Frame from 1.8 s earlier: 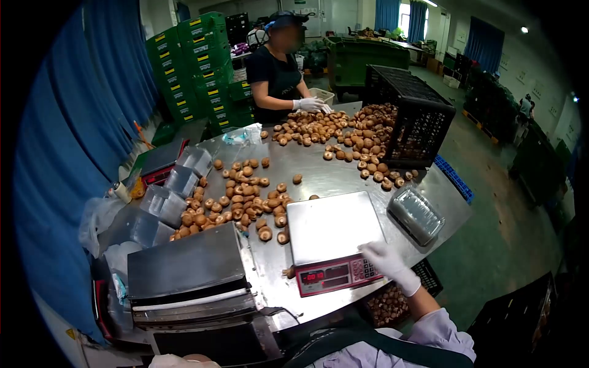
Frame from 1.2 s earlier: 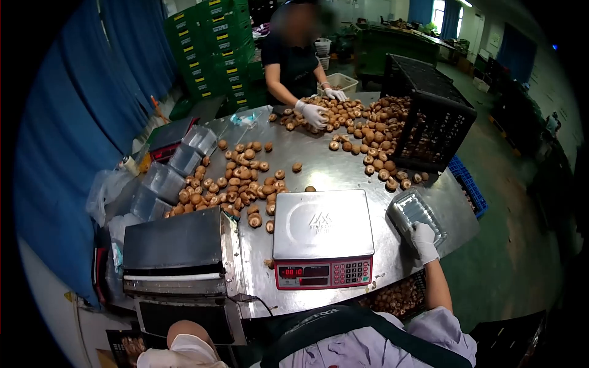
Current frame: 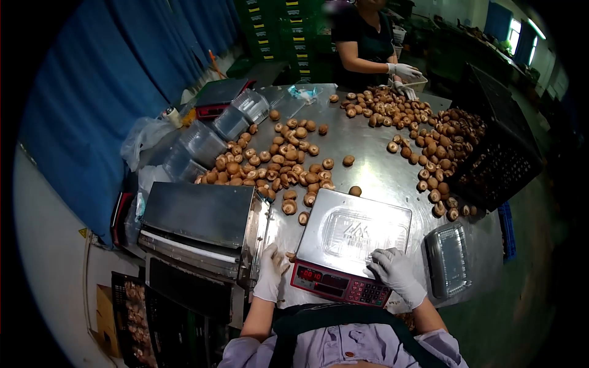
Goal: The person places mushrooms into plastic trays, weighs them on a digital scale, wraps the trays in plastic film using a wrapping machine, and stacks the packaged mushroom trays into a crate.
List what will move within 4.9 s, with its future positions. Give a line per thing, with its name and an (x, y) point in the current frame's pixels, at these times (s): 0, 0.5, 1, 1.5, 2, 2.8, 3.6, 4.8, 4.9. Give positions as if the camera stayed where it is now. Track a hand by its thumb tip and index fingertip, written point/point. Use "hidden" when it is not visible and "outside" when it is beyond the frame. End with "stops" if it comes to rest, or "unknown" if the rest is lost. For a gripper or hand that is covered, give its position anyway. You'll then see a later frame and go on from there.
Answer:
handful of brown mushrooms: hidden hidden (298, 177) (287, 180) (320, 168) (355, 236) (362, 235) stops
left hand: (274, 246)/(276, 245) (273, 216)/(277, 220) (267, 183)/(279, 184) (268, 179)/(278, 178) (305, 167)/(304, 158) (345, 244)/(343, 209) (297, 244)/(292, 229) (322, 186)/(314, 174) (323, 187)/(315, 175)
right hand: (372, 265)/(375, 256) (383, 162)/(378, 169) (324, 138)/(315, 150) (273, 160)/(271, 159) (326, 148)/(327, 140) (370, 249)/(374, 229) (426, 322)/(425, 314) (412, 276)/(412, 270) (411, 278)/(411, 271)

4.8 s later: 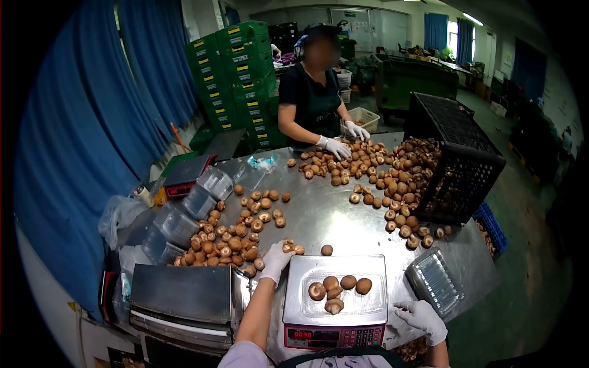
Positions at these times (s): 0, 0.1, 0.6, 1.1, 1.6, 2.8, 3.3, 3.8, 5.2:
brown mushroom: hidden hidden (265, 244) (326, 291) (344, 298) (320, 297) (320, 297) (320, 297) hidden
brown mushroom: hidden hidden hidden hidden hidden hidden (273, 255) (313, 299) (315, 303)
left hand: (294, 252)/(284, 242) (294, 252)/(285, 242) (273, 247)/(263, 238) (339, 293)/(330, 281) (353, 303)/(353, 286) (272, 257)/(270, 243) (276, 258)/(269, 245) (318, 318)/(311, 294) (268, 267)/(261, 255)
right hand: (397, 312)/(396, 306) (397, 314)/(396, 307) (398, 316)/(396, 307) (350, 312)/(356, 291) (378, 299)/(381, 280) (394, 290)/(395, 278) (393, 291)/(392, 281) (385, 292)/(385, 283) (383, 280)/(387, 267)

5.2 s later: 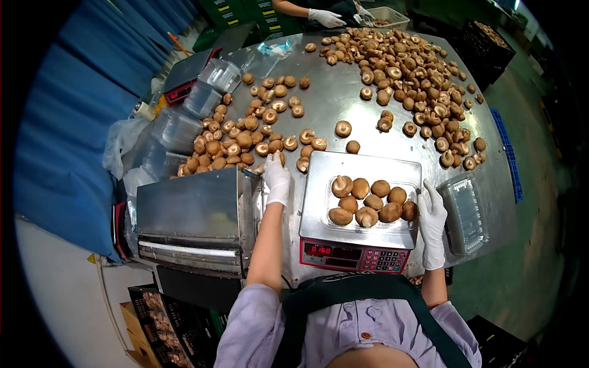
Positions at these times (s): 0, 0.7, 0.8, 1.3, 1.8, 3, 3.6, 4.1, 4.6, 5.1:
clear plastic tray: (370, 202) (370, 202) (370, 202) (370, 202) (370, 202) (195, 212) (175, 214) stops
brown mushroom: (277, 158) (388, 207) (395, 203) (409, 191) (409, 191) hidden hidden hidden hidden hidden
clear plastic wrapping film: hidden hidden hidden hidden hidden hidden (177, 249) (177, 249) (113, 296) (184, 202)
left hand: (284, 166)/(275, 151) (385, 212)/(382, 183) (380, 205)/(374, 182) (368, 206)/(367, 180) (311, 198)/(309, 191) (168, 215)/(171, 214) (144, 237)/(146, 234) (151, 253)/(152, 251) (90, 275)/(93, 279) (158, 192)/(155, 179)
right hand: (420, 198)/(426, 182) (383, 221)/(397, 193) (389, 214)/(405, 187) (430, 192)/(432, 178) (430, 200)/(431, 194) (228, 203)/(239, 203) (205, 238)/(210, 231) (218, 263)/(214, 254) (142, 337)/(149, 336) (200, 193)/(198, 178)

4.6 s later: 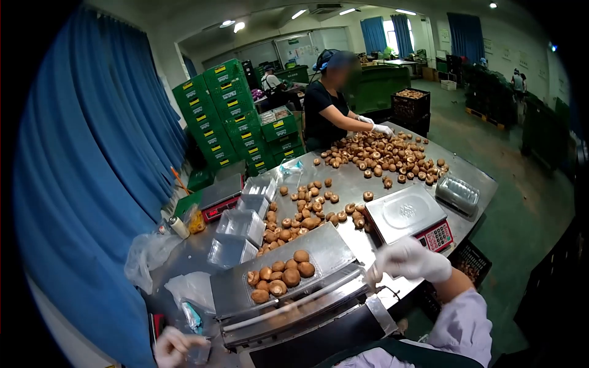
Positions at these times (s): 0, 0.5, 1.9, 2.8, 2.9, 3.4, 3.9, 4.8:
clear plastic tray: (281, 278) (281, 278) (319, 346) (327, 346) (329, 349) (339, 352) (328, 366) outside
clear plastic wrapping film: (285, 308) (280, 272) (319, 342) (327, 344) (328, 347) (339, 350) (327, 365) outside
left hand: (183, 339)/(184, 347) (241, 274)/(237, 262) outside/(284, 367) (318, 357)/(321, 359) (321, 357)/(324, 358) (334, 359)/(338, 357) outside/(299, 364) outside
right hand: (379, 273)/(380, 277) (304, 250)/(297, 240) (353, 330)/(357, 329) (339, 309)/(325, 313) (338, 304)/(324, 308) (357, 285)/(347, 309) (308, 357)/outside outside

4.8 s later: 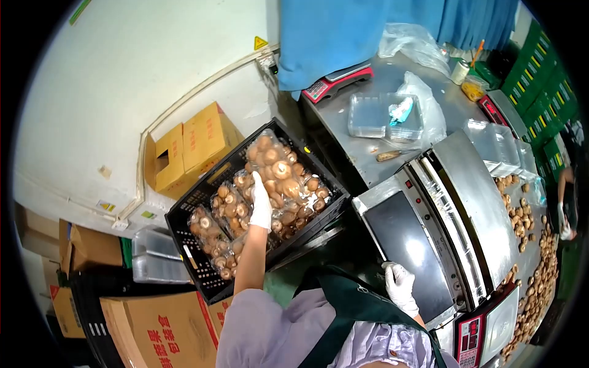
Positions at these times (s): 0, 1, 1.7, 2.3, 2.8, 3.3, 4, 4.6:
clear plastic tray: (274, 170) (295, 179) hidden hidden hidden hidden hidden hidden
clear plastic tray: hidden hidden outside outside outside outside (494, 323) (481, 326)
clear plastic wrapping film: (274, 170) (295, 179) hidden hidden hidden hidden hidden hidden
left hand: (256, 171)/(266, 177) (278, 156)/(284, 166) unknown

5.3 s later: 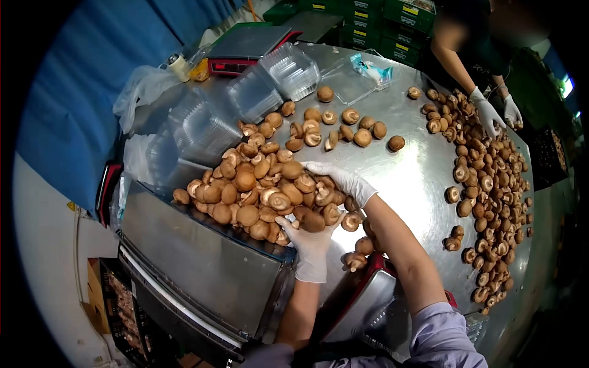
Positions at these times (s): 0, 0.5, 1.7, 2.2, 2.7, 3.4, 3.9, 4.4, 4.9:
handful of brown mushrooms: (315, 204) (322, 236) (401, 367) stops
brown mushroom: hidden hidden (374, 357) (363, 353) (388, 334) stops
left hand: (274, 218)/(303, 194) (301, 220)/(321, 211) (391, 352)/(397, 340) (367, 354)/(375, 343) (391, 337)/(395, 323) (384, 335)/(395, 323) (374, 322)/(386, 314) (396, 330)/(402, 315) (412, 256)/(425, 227)
right hand: (309, 166)/(298, 172) (308, 231)/(306, 214) outside outside (407, 367)/(426, 357) (405, 353)/(417, 340) stops

